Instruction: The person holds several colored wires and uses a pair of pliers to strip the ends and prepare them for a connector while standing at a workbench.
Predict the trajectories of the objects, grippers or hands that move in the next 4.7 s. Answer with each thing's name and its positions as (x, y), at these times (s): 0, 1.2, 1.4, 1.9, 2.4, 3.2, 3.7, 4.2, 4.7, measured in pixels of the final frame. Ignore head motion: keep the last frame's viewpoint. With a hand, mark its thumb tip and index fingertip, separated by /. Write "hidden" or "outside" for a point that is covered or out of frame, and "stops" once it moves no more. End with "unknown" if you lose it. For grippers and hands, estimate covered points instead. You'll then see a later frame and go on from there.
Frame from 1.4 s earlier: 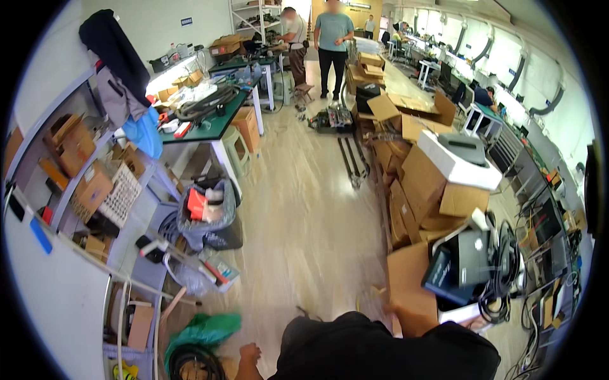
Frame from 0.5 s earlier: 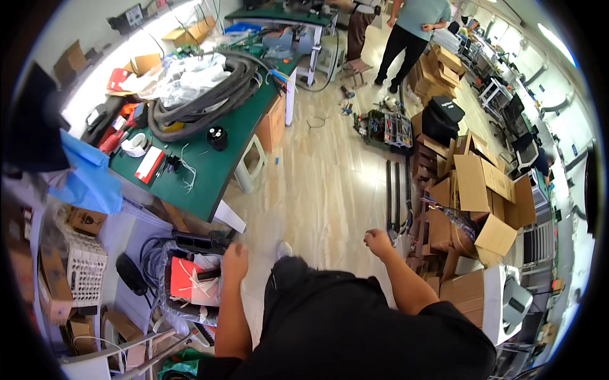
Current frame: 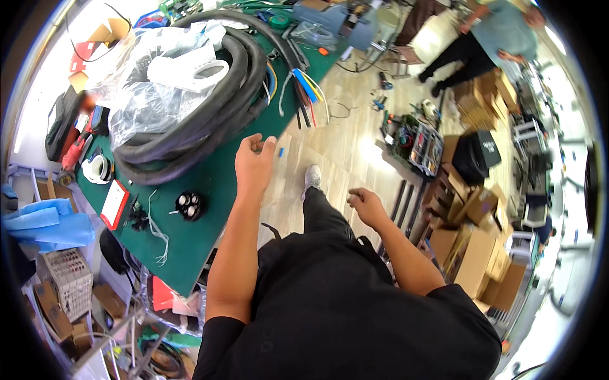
black cable end with colored wires: (304, 89) (302, 79) (300, 80) (307, 79) stops
left hand: (273, 146)/(261, 145) (299, 125)/(308, 131) (310, 121)/(312, 130) (311, 126)/(315, 134) (311, 125)/(315, 133) (312, 124)/(309, 127) (306, 116)/(308, 122) (310, 121)/(311, 129) (310, 112)/(314, 118)
right hand: (352, 201)/(350, 198) (308, 109)/(302, 118) (309, 114)/(302, 121) (314, 120)/(316, 129) stops

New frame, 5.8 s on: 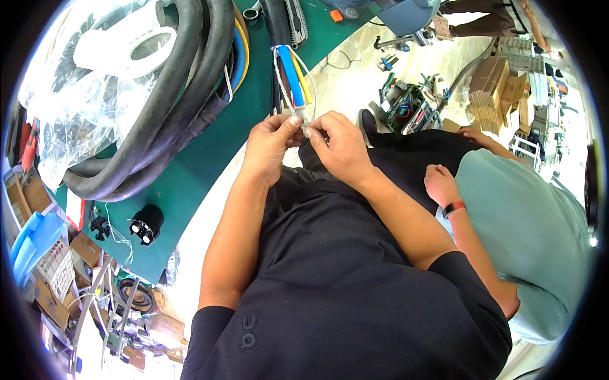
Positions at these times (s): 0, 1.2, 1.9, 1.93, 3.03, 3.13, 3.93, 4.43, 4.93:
black cable end with colored wires: (291, 80) (291, 81) (291, 82) (292, 82) (293, 78) (294, 78) (294, 80) (295, 80) (291, 92)
left hand: (299, 118)/(301, 122) (295, 133)/(294, 136) (295, 137)/(289, 132) (295, 136)/(289, 132) (288, 102)/(288, 103) (287, 104)/(283, 84) (293, 68)/(289, 69) (295, 62)/(291, 59) (286, 72)/(281, 64)
right hand: (309, 132)/(313, 130) (302, 132)/(303, 135) (305, 128)/(306, 133) (305, 128)/(307, 133) (310, 116)/(308, 128) (314, 111)/(312, 124) (307, 58)/(306, 60) (304, 50)/(301, 55) (283, 74)/(281, 67)

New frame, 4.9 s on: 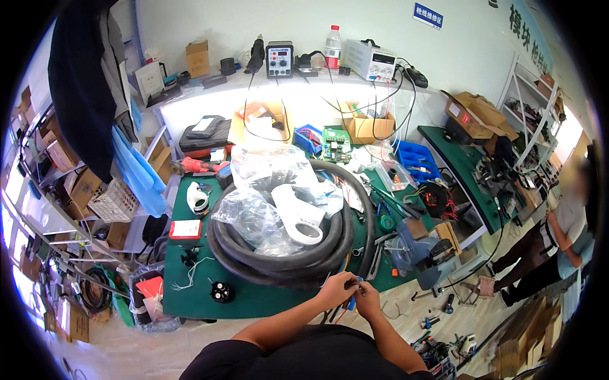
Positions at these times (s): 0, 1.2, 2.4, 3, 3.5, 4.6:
left hand: (355, 287)/(355, 282) (332, 305)/(331, 310) (334, 317)/(333, 320) (336, 313)/(336, 316) (339, 309)/(336, 311) (339, 316)/(338, 316)
right hand: (352, 290)/(353, 286) (340, 302)/(334, 307) (340, 319)/(339, 325) (337, 319)/(334, 322) (338, 315)/(335, 321) (345, 318)/(340, 321)

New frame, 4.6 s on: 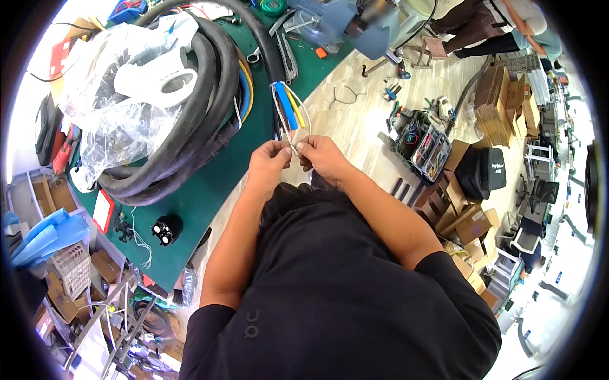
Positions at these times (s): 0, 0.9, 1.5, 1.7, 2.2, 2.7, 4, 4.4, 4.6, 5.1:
left hand: (289, 149)/(289, 147) (283, 146)/(280, 143) (286, 146)/(283, 145) (289, 146)/(285, 143) (277, 115)/(273, 114) (281, 115)/(293, 127) (277, 94)/(285, 96) (274, 102)/(276, 102) (273, 104)/(272, 104) (276, 110)/(276, 110)
right hand: (299, 144)/(296, 152) (297, 139)/(297, 144) (296, 148)/(305, 151) (297, 149)/(303, 152) (296, 144)/(302, 150) (297, 145)/(302, 153) (299, 150)/(306, 155) (298, 154)/(303, 157) (300, 155)/(308, 157) (299, 159)/(307, 161)

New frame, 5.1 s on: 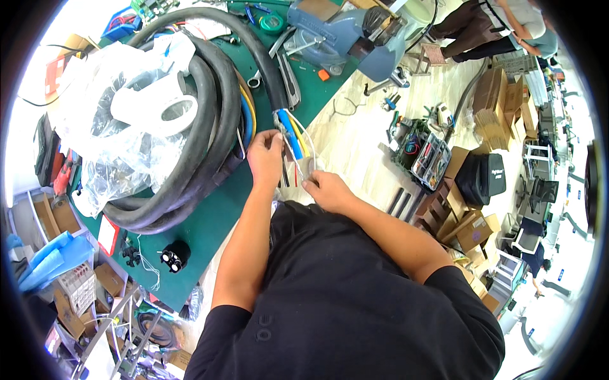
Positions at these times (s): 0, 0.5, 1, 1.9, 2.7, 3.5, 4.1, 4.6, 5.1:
blue-handled pliers: (254, 11) (254, 11) (254, 11) (254, 11) (254, 11) (254, 11) (254, 11) (252, 15) (246, 2)
left hand: (279, 136)/(279, 136) (278, 155)/(279, 155) (231, 228)/(233, 221) (270, 205)/(270, 203) (276, 135)/(281, 138) (271, 130)/(270, 134) (274, 132)/(277, 136) (285, 142)/(284, 145) (285, 138)/(285, 142)
right hand: (304, 185)/(311, 185) (378, 199)/(378, 205) outside (407, 187)/(398, 185) (380, 182)/(368, 178) (390, 186)/(382, 178) (289, 77)/(292, 59) (256, 19)/(264, 11) (251, 9)/(264, 6)

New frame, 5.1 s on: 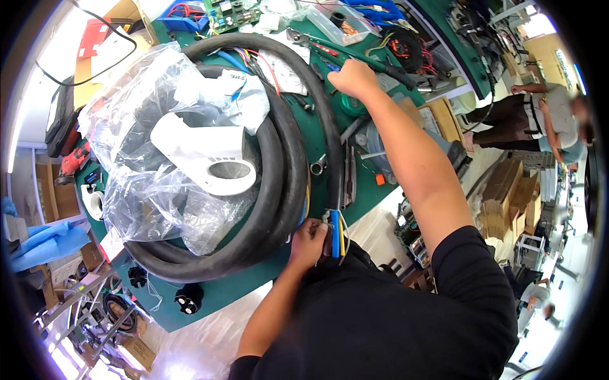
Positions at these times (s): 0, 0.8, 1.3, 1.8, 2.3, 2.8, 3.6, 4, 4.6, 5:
blue-handled pliers: (331, 65) (328, 252) stops
right hand: (334, 77)/(346, 75) (331, 248)/(322, 249) (331, 248)/(322, 249) (329, 250)/(321, 252) (329, 248)/(319, 250) (330, 246)/(319, 249) (328, 247)/(321, 249) (325, 249)/(320, 250) (326, 254)/(319, 252) (325, 254)/(320, 251)

